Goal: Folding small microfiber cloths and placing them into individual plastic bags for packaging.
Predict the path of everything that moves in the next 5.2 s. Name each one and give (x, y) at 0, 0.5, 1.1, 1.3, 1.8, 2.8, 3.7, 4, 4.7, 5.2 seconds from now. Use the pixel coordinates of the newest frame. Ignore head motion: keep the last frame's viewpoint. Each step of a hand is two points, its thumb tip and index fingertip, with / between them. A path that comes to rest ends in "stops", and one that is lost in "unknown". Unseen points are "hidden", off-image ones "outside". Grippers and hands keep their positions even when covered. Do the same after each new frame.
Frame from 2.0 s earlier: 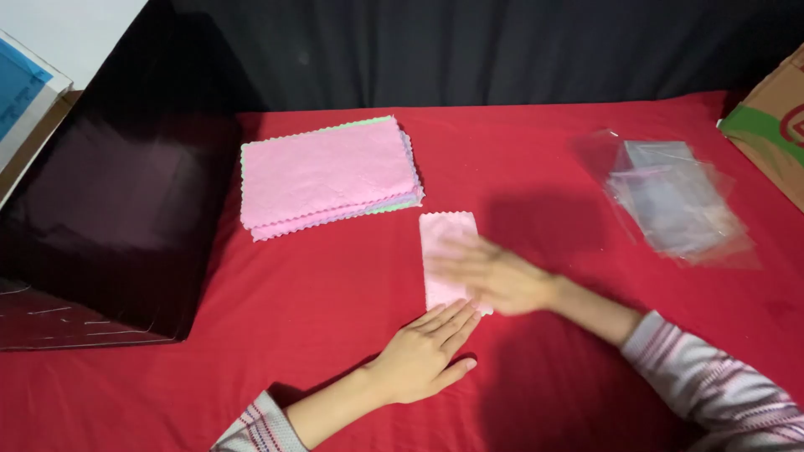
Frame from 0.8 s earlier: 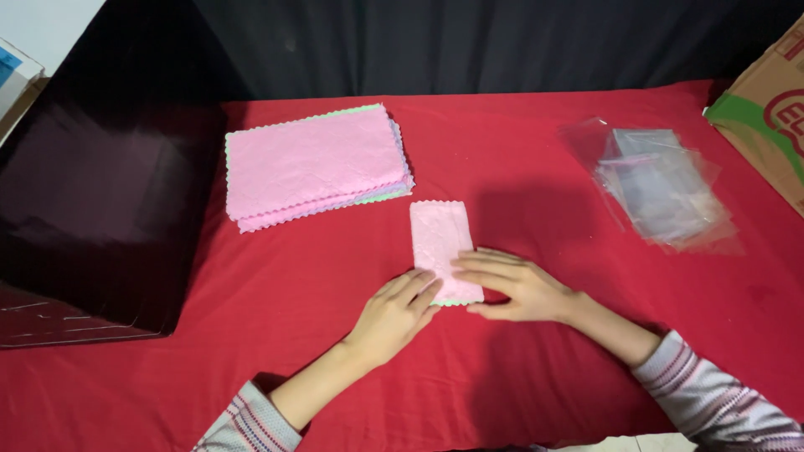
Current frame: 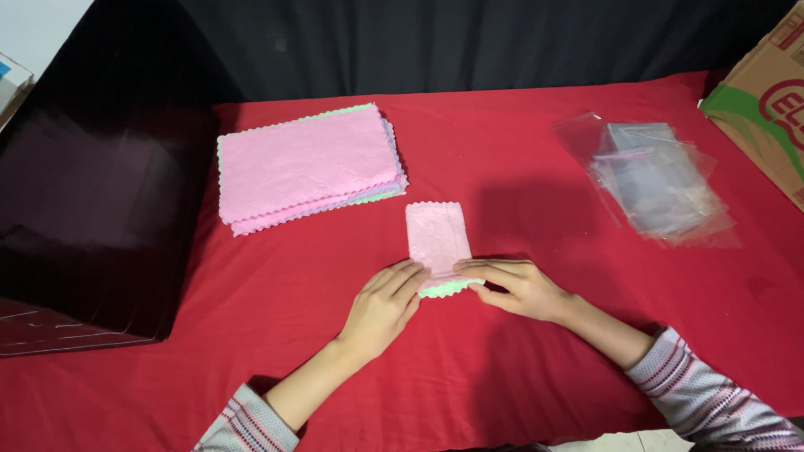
small pink microfiber cloth with green edge: (441, 249) (461, 278) (443, 252) (443, 249) (442, 253) (442, 262) (438, 240) (437, 239) (440, 236) (434, 241)
left hand: (417, 291)/(427, 274) (432, 288)/(440, 271) (418, 226)/(414, 225) (419, 219)/(413, 210) (428, 318)/(431, 276) (426, 297)/(429, 284) (417, 220)/(413, 211) (414, 222)/(415, 214) (421, 227)/(415, 204) (435, 253)/(427, 218)
right hand: (472, 285)/(462, 276) (485, 273)/(478, 260) (458, 203)/(452, 202) (460, 205)/(458, 198) (470, 308)/(455, 268) (477, 281)/(464, 270) (458, 231)/(459, 228) (454, 225)/(456, 218) (451, 227)/(453, 203) (435, 251)/(430, 215)

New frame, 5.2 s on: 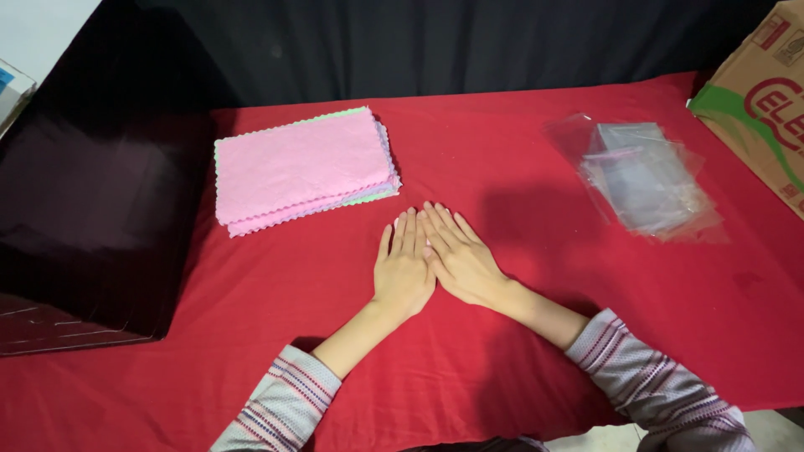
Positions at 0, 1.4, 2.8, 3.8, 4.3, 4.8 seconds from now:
left hand: (428, 252)/(420, 219) (422, 258)/(421, 226) (434, 258)/(424, 219) (405, 240)/(393, 215) (395, 243)/(387, 220) (393, 243)/(386, 217)
right hand: (428, 250)/(423, 215) (451, 248)/(431, 228) (435, 260)/(429, 223) (498, 199)/(507, 167) (644, 193)/(668, 180) (677, 185)/(671, 182)

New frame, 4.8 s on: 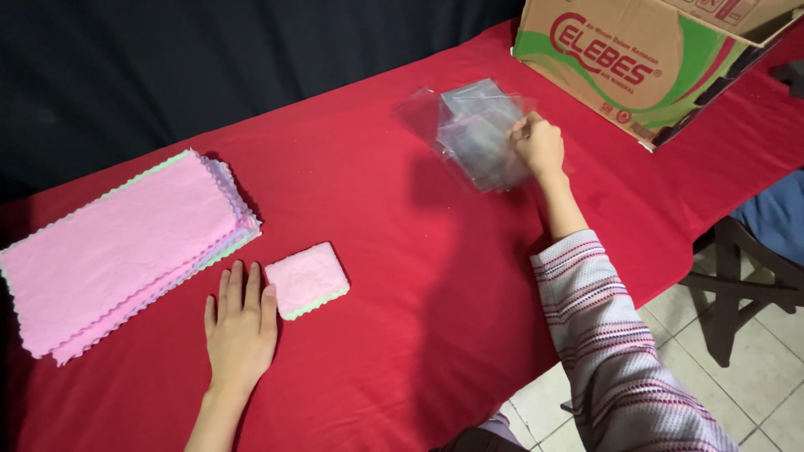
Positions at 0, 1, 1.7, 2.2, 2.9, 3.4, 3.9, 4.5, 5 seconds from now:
clear plastic bag: (487, 147) (346, 278) (329, 293) (309, 286) (305, 273) (291, 276) (304, 283) (316, 292) (302, 273)
left hand: (268, 293)/(254, 266) (252, 278)/(278, 270) (292, 292)/(290, 284) (307, 297)/(296, 310) (280, 308)/(206, 250) (272, 290)/(270, 274) (285, 297)/(279, 274) (305, 311)/(292, 269) (259, 352)/(268, 244)
right hand: (521, 133)/(517, 131) (355, 256)/(339, 245) (328, 267)/(327, 238) (315, 316)/(309, 279) (332, 261)/(321, 240) (355, 234)/(357, 205) (341, 252)/(329, 254) (335, 275)/(288, 276) (355, 223)/(289, 240)

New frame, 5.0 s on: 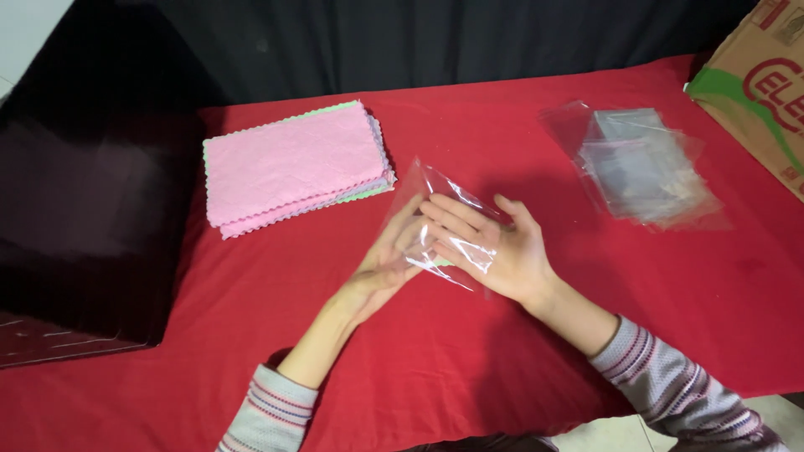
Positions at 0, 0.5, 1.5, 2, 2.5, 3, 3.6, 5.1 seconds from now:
small pink microfiber cloth with green edge: (440, 255) (440, 255) (427, 257) (427, 241) (424, 245) (420, 261) (428, 252) (406, 232)
clear plastic bag: (440, 229) (371, 232) (344, 218) (339, 212) (355, 218) (362, 223) (397, 207) (375, 200)
left hand: (402, 277)/(419, 194) (359, 210)/(375, 183) (320, 202)/(330, 177) (321, 203)/(330, 173) (340, 215)/(346, 174) (353, 222)/(352, 175) (401, 233)/(391, 193) (394, 228)/(369, 191)
right hand: (504, 199)/(435, 197) (428, 204)/(375, 207) (445, 245)/(447, 215) (453, 228)/(455, 192) (445, 232)/(449, 200) (433, 244)/(434, 230) (437, 235)/(437, 217) (421, 275)/(418, 246)

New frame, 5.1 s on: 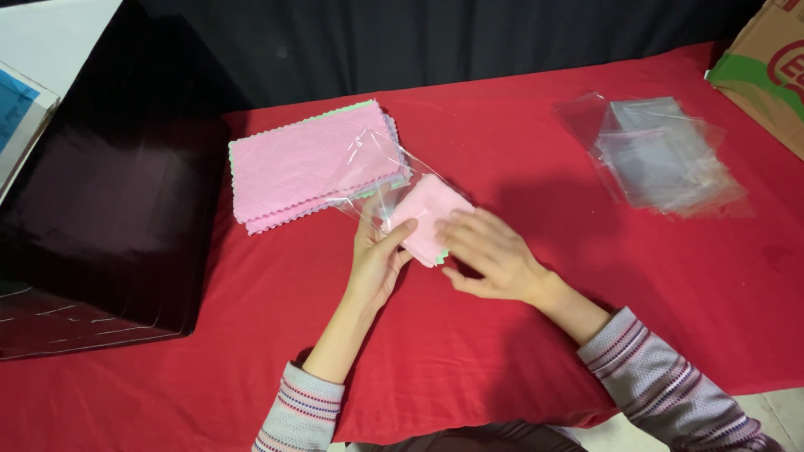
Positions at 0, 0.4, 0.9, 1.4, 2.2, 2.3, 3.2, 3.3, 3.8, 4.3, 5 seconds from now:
small pink microfiber cloth with green edge: (428, 220) (447, 215) (407, 233) (408, 231) (403, 214) (405, 212) (399, 223) (399, 223) (403, 221) (399, 216) (423, 227)
clear plastic bag: (396, 195) (420, 184) (369, 191) (373, 190) (391, 198) (394, 202) (403, 230) (403, 231) (410, 233) (411, 231) (429, 250)
left hand: (413, 222)/(389, 188) (379, 209)/(412, 191) (336, 212)/(377, 184) (356, 211)/(390, 186) (368, 221)/(403, 200) (372, 221)/(403, 201) (356, 208)/(403, 191) (358, 205)/(404, 190) (369, 213)/(415, 197) (331, 213)/(409, 189) (433, 238)/(429, 220)
right hand: (441, 266)/(438, 238) (462, 233)/(461, 213) (411, 290)/(402, 248) (417, 286)/(405, 245) (427, 272)/(410, 234) (435, 263)/(415, 230) (446, 266)/(407, 244) (447, 266)/(407, 245) (450, 270)/(409, 240) (443, 277)/(408, 238) (452, 223)/(442, 227)

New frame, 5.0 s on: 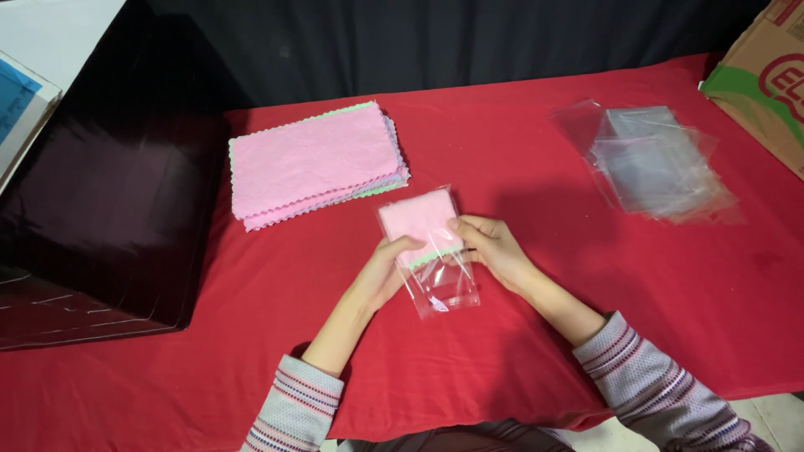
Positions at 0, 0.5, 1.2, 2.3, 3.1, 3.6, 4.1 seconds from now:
small pink microfiber cloth with green edge: (421, 227) (429, 223) (432, 231) (433, 232) (428, 215) (429, 216) (397, 204)
clear plastic bag: (427, 250) (432, 247) (432, 255) (428, 210) (421, 189) (424, 191) (392, 178)
left hand: (431, 238)/(427, 220) (426, 240)/(422, 218) (423, 239)/(417, 212) (405, 223)/(406, 215) (413, 244)/(397, 188) (413, 247)/(400, 190) (379, 223)/(371, 189)
right hand: (450, 223)/(440, 227) (450, 229)/(446, 226) (457, 245)/(436, 227) (463, 219)/(456, 218) (461, 234)/(451, 229) (466, 227)/(460, 226) (468, 220)/(457, 216)

